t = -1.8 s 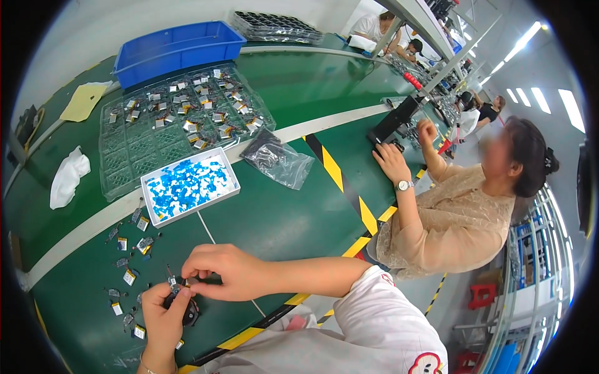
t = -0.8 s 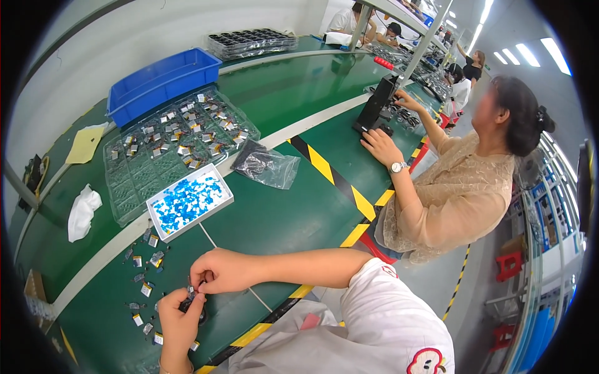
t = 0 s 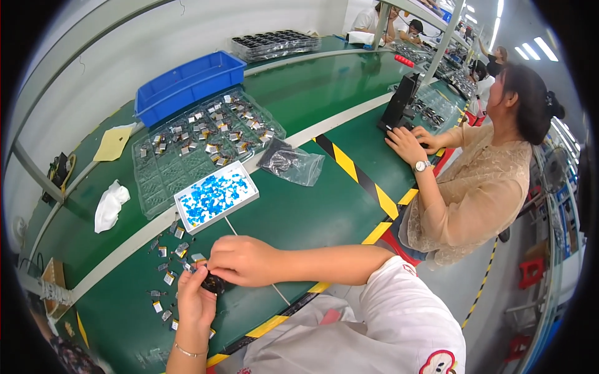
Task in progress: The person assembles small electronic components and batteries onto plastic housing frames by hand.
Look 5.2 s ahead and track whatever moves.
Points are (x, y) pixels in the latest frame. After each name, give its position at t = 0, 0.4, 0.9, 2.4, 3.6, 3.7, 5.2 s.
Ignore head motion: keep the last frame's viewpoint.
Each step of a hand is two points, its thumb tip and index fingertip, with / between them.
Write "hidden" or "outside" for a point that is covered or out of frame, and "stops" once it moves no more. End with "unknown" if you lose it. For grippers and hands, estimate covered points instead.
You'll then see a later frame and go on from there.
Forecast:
round black housing with circuit board and battery: (213, 283) (219, 297) (217, 299) (218, 301) (220, 301) (220, 301) (221, 282)
left hand: (202, 269)/(203, 263) (210, 285)/(210, 280) (214, 290)/(209, 283) (224, 298)/(223, 296) (228, 298)/(224, 296) (227, 297)/(224, 295) (210, 283)/(214, 263)
right hand: (218, 272)/(215, 267) (225, 286)/(223, 280) (250, 201)/(249, 195) (248, 183)/(255, 188) (259, 159)/(262, 179) (260, 158)/(262, 179) (232, 268)/(225, 264)

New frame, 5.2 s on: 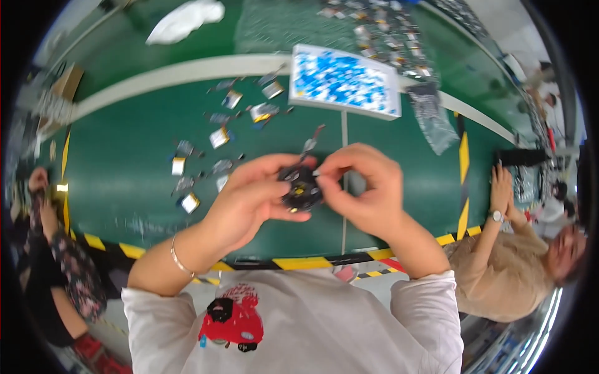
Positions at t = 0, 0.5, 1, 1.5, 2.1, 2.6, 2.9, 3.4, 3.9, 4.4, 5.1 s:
round black housing with circuit board and battery: (300, 188) (306, 195) (309, 193) (308, 200) (296, 200) (294, 200) (288, 208) (413, 116) (464, 142) (480, 153) hidden
left hand: (285, 182)/(302, 157) (297, 198)/(315, 170) (301, 200)/(313, 163) (299, 216)/(316, 173) (288, 183)/(311, 178) (298, 187)/(305, 180) (286, 208)/(294, 200) (268, 172)/(275, 156) (173, 94)/(172, 92) (157, 128)/(157, 109) (166, 110)/(165, 107)
right hand: (327, 181)/(326, 172) (320, 186)/(319, 179) (321, 180)/(319, 175) (316, 189)/(321, 170) (318, 196)/(303, 161) (310, 200)/(298, 167) (290, 211)/(284, 179) (420, 109)/(419, 103) (477, 138)/(481, 141) (437, 107)/(440, 110) (368, 144)/(372, 132)

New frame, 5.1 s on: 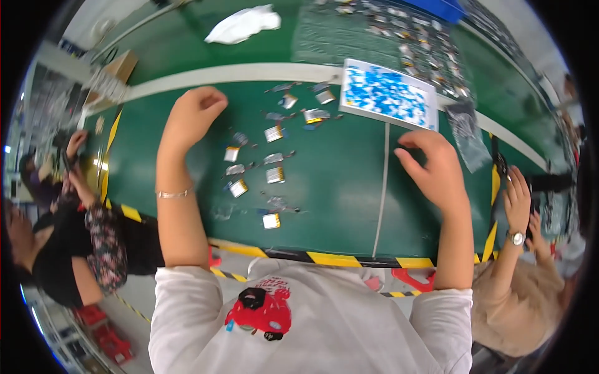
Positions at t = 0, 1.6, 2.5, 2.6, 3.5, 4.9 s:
small battery wired to a circuit board: (274, 170) (301, 171) (366, 142) (364, 142) (359, 138) (359, 138)
small battery wired to a circuit board: (273, 215) (273, 215) (299, 167) (301, 160) (303, 157) (300, 165)
left hand: (221, 105)/(220, 102) (295, 156)/(292, 153) (294, 161)/(285, 154) (295, 150)/(286, 147) (310, 173)/(308, 158) (308, 172)/(307, 160)
right hand: (404, 153)/(408, 142) (378, 166)/(377, 154) (372, 166)/(372, 138) (369, 167)/(370, 139) (402, 43)/(403, 40) (380, 22)/(380, 21)

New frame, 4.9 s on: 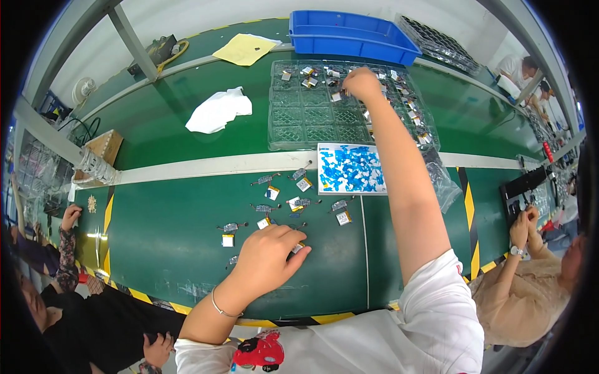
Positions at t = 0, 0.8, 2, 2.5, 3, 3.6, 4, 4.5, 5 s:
small battery wired to a circuit board: (338, 94) (352, 89) (307, 258) (313, 257) (312, 254) (311, 251) (310, 254) (311, 253) (307, 238)
tiny black adhesive pad: hidden hidden (335, 103) (357, 72) hidden (517, 10) (519, 11) hidden hidden
left hand: (304, 251)/(302, 240) (286, 215)/(286, 208) (305, 247)/(310, 243) (312, 246)/(316, 241) (312, 243)/(315, 239) (308, 237)/(313, 235) (307, 239)/(312, 237) (309, 240)/(312, 236) (307, 228)/(310, 224)
right hand: (347, 84)/(347, 83) (351, 65)/(350, 66) (339, 105)/(337, 101) (356, 74)/(355, 74) (519, 13)/(521, 14) (511, 11)/(512, 9) (511, 11)/(513, 10) (504, 58)/(497, 52) (332, 232)/(324, 224)

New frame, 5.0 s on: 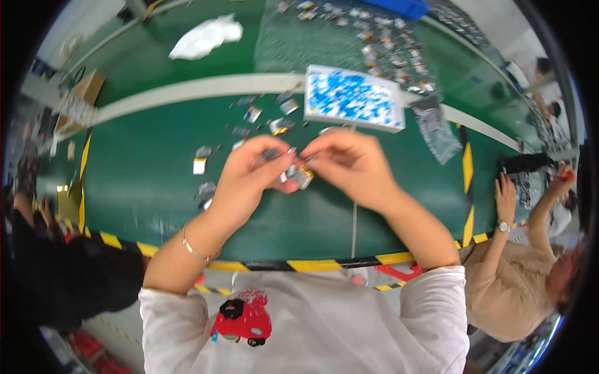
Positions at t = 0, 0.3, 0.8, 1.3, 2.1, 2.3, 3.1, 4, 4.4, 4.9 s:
small battery wired to a circuit board: (303, 174) (323, 168) (324, 190) stops
small battery wired to a circuit board: (285, 168) (266, 164) (275, 168) (289, 176) (283, 172) (288, 185) (281, 193) (307, 195) (306, 210) (296, 283)
left hand: (286, 157)/(291, 154) (271, 146)/(282, 148) (288, 155)/(295, 152) (283, 179)/(293, 163) (270, 175)/(276, 165) (274, 173)/(279, 173) (271, 177)/(278, 179) (310, 186)/(309, 190) (323, 218)/(323, 217) (303, 279)/(306, 275)
right hand: (314, 164)/(306, 154) (330, 159)/(327, 149) (319, 161)/(314, 148) (280, 201)/(279, 177) (291, 188)/(299, 177) (300, 178)/(307, 168) (289, 188)/(292, 181) (323, 177)/(321, 174) (367, 137)/(368, 135) (372, 107)/(363, 97)

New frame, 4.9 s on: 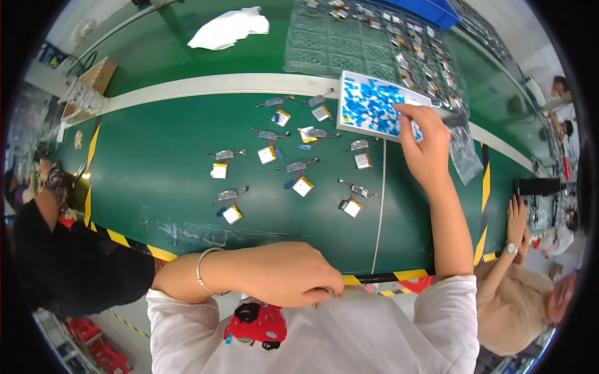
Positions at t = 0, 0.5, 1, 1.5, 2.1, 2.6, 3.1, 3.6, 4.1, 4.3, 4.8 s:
small battery wired to a circuit board: (353, 202) (353, 202) (342, 206) (340, 192) (357, 190) (358, 178) (358, 184) (357, 186) (361, 194) (356, 194) (320, 192)
small battery wired to a circuit board: (320, 299) (305, 232) (306, 232) hidden hidden hidden hidden hidden hidden hidden hidden
left hand: (327, 295)/(330, 290) (302, 222)/(304, 212) (342, 221)/(335, 202) (327, 208)/(330, 201) (349, 211)/(347, 206) (353, 206)/(352, 202) (348, 207)/(343, 208) (349, 208)/(344, 206) (348, 214)/(347, 208) (347, 214)/(346, 209) (322, 204)/(328, 196)
right hand: (408, 120)/(400, 108) (361, 187)/(362, 179) (342, 194)/(346, 186) (345, 190)/(337, 182) (358, 193)/(353, 182) (361, 179)/(355, 174) (362, 188)/(361, 182) (362, 186)/(363, 184) (364, 193)/(365, 188) (363, 196)/(363, 191) (335, 197)/(337, 188)

